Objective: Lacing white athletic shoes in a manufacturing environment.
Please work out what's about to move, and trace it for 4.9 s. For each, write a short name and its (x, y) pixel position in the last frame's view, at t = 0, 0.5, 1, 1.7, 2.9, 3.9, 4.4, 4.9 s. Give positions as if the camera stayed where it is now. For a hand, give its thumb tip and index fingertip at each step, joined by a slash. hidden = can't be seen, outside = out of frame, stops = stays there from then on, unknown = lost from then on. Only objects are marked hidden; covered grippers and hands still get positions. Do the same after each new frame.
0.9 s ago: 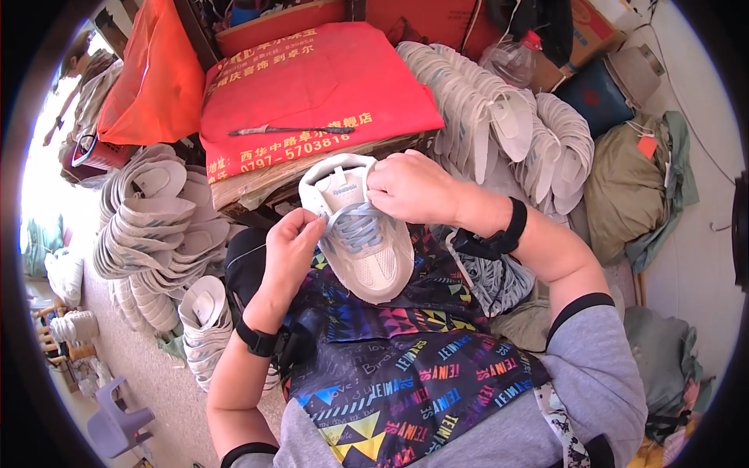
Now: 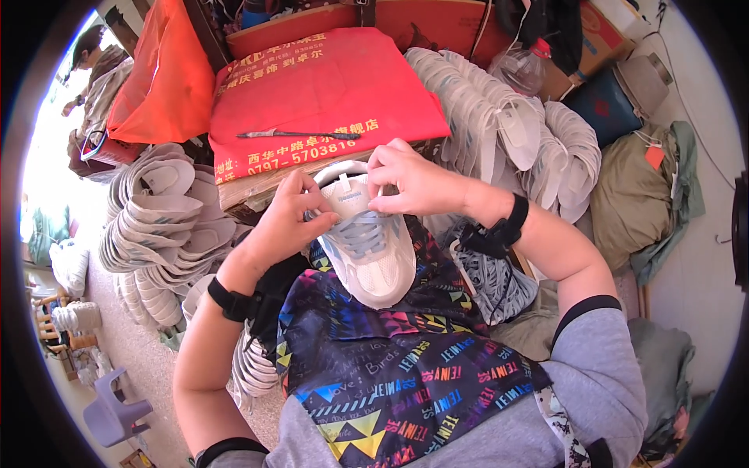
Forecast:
light blue shoelace: (360, 232) (353, 228) (359, 224) (359, 225) (361, 224) (361, 225) (372, 220) (366, 221)
left hand: (332, 221)/(326, 215) (291, 126)/(312, 131) (251, 199)/(262, 199) (311, 215)/(314, 206) (320, 214)/(323, 200) (209, 254)/(210, 249) (256, 296)/(269, 299) (247, 291)/(255, 282)
right hand: (377, 206)/(379, 197) (341, 131)/(335, 131) (394, 142)/(381, 147) (385, 195)/(392, 194) (385, 182)/(381, 169) (391, 139)/(386, 142) (405, 151)/(403, 156) (379, 165)/(379, 168)

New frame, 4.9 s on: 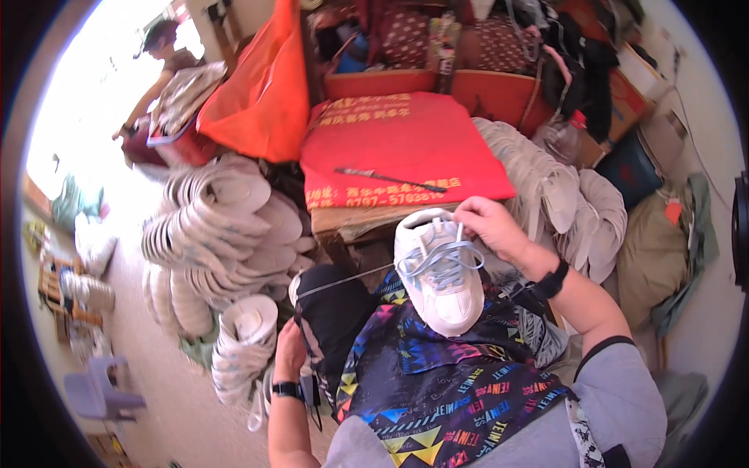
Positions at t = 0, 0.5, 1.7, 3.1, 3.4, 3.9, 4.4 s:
unlaced white sneaker upper: (300, 302) (270, 288) (438, 258) (433, 266) (454, 261) stops
left hand: (300, 319)/(309, 312) (263, 295)/(269, 292) (398, 233)/(383, 199) (415, 251)/(391, 223) (479, 294)/(482, 264) (512, 308)/(516, 296) (522, 326)/(527, 332)
right hand: (456, 215)/(455, 218) (433, 196)/(436, 188) (468, 189)/(457, 193) (447, 221)/(447, 201) (480, 166)/(464, 172) (499, 111)/(480, 118) (475, 148)/(465, 155)

